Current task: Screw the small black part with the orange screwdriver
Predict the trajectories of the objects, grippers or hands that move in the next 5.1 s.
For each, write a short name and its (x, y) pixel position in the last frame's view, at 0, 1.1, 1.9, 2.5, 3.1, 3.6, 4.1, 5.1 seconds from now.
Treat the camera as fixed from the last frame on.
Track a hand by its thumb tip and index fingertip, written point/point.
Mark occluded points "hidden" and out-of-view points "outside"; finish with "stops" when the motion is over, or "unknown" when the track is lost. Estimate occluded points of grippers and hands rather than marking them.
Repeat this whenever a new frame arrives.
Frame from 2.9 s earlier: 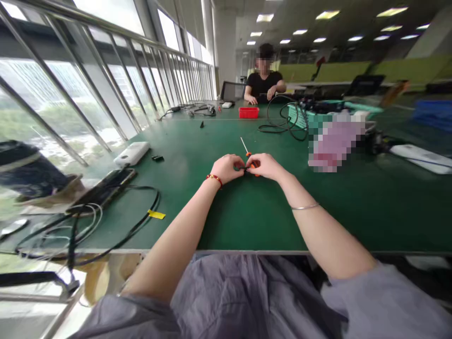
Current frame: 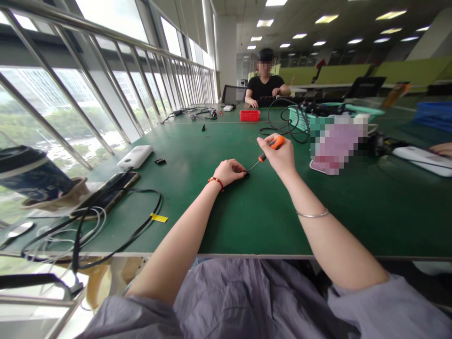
orange-handled screwdriver: (267, 153) (269, 150) (269, 149) (268, 152) (266, 151) (265, 154) (265, 154) (261, 162)
right hand: (259, 139)/(264, 145) (263, 138)/(263, 148) (263, 141)/(268, 148) (264, 140)/(269, 150) (258, 145)/(266, 143) (257, 146)/(263, 145) (257, 147)/(260, 149) (258, 167)/(252, 163)

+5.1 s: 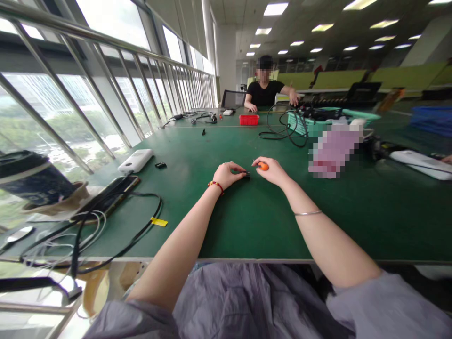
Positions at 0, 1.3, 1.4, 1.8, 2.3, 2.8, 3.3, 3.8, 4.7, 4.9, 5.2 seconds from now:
orange-handled screwdriver: (261, 166) (269, 156) (265, 156) (259, 162) (267, 163) (266, 163) (266, 163) (266, 164) (266, 164) (266, 159) (269, 154)
small black part: (246, 174) (246, 176) (246, 176) (246, 176) (246, 177) (189, 178) (187, 177) (187, 178) (186, 178) (197, 178) (249, 180)
left hand: (245, 175)/(245, 173) (245, 168)/(246, 167) (245, 168)/(245, 167) (246, 170)/(246, 170) (245, 180)/(246, 179) (190, 180)/(187, 180) (187, 176)/(182, 177) (187, 178)/(182, 178) (186, 179)/(180, 179) (197, 178)/(193, 179) (247, 182)/(245, 181)
right hand: (258, 171)/(252, 167) (261, 157)/(260, 158) (258, 161)/(255, 160) (255, 168)/(249, 164) (260, 165)/(257, 165) (259, 166)/(256, 166) (259, 166)/(257, 166) (259, 166)/(257, 166) (259, 166)/(257, 167) (259, 160)/(257, 159) (260, 155)/(260, 155)

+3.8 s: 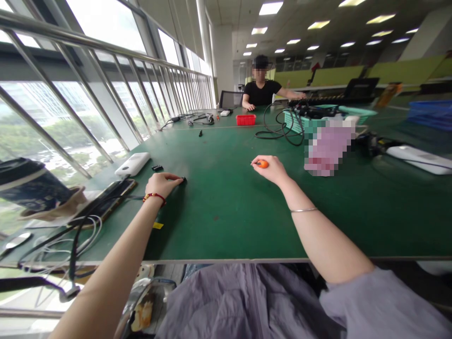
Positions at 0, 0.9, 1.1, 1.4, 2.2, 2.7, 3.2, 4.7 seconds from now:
orange-handled screwdriver: (261, 164) (261, 164) (261, 159) (263, 154) (265, 158) (264, 158) (262, 157) (259, 157)
small black part: (183, 180) (182, 180) (192, 180) (244, 181) stops
left hand: (183, 180)/(179, 181) (182, 181)/(176, 182) (193, 180)/(189, 181) (242, 182)/(241, 182) (244, 183)/(244, 182) (244, 183)/(244, 183) (241, 184)/(239, 182) (241, 184)/(240, 182)
right hand: (254, 167)/(252, 167) (255, 166)/(253, 167) (253, 161)/(252, 159) (254, 155)/(254, 155) (260, 144)/(266, 153) (259, 146)/(265, 155) (257, 148)/(261, 153) (250, 148)/(256, 148)

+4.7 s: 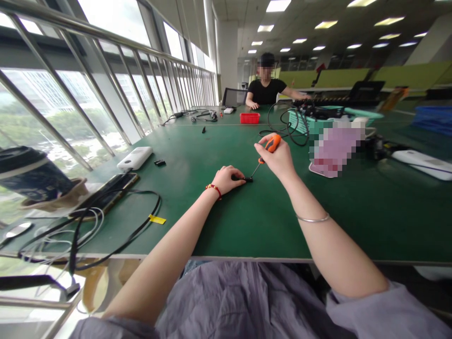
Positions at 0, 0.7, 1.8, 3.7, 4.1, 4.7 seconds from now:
right hand: (257, 146)/(262, 146) (256, 141)/(265, 149) (255, 150)/(260, 141) (251, 150)/(253, 154) (251, 152)/(253, 152) (264, 143)/(266, 146)

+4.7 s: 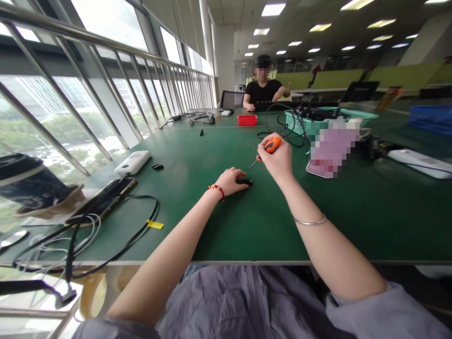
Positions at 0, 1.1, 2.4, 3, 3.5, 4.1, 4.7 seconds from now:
orange-handled screwdriver: (265, 153) (257, 163) (250, 169) (249, 169) (250, 169) (254, 166) (259, 165)
small black part: (246, 182) (244, 176) (243, 174) (243, 174) (242, 175) (242, 178) (172, 179)
left hand: (248, 185)/(247, 175) (243, 177)/(243, 177) (241, 175)/(242, 174) (240, 177)/(240, 176) (239, 178)/(240, 177) (240, 180)/(240, 179) (173, 182)/(171, 181)
right hand: (261, 145)/(263, 147) (250, 169)/(249, 168) (245, 177)/(244, 174) (245, 178)/(244, 174) (246, 177)/(244, 175) (247, 172)/(247, 168) (251, 169)/(251, 168)

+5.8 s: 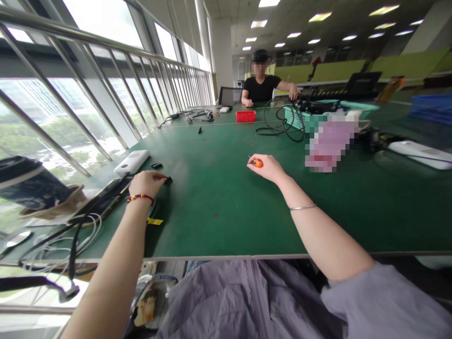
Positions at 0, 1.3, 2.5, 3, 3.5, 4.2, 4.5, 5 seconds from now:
orange-handled screwdriver: (256, 162) (264, 149) (260, 151) (261, 153) (262, 151) (259, 151) (257, 154) (254, 157)
small black part: (167, 179) (247, 180) (246, 179) (246, 179) (246, 179) (244, 178) (240, 175) (238, 175)
left hand: (166, 180)/(165, 178) (242, 182)/(242, 179) (241, 182)/(240, 181) (241, 182)/(240, 181) (241, 182)/(240, 181) (239, 182)/(238, 181) (235, 179)/(234, 178) (234, 178)/(233, 178)
right hand: (249, 167)/(249, 166) (259, 138)/(266, 143) (254, 142)/(262, 147) (253, 138)/(260, 149) (257, 140)/(264, 145) (255, 148)/(259, 142) (251, 145)/(255, 149) (250, 142)/(255, 153)

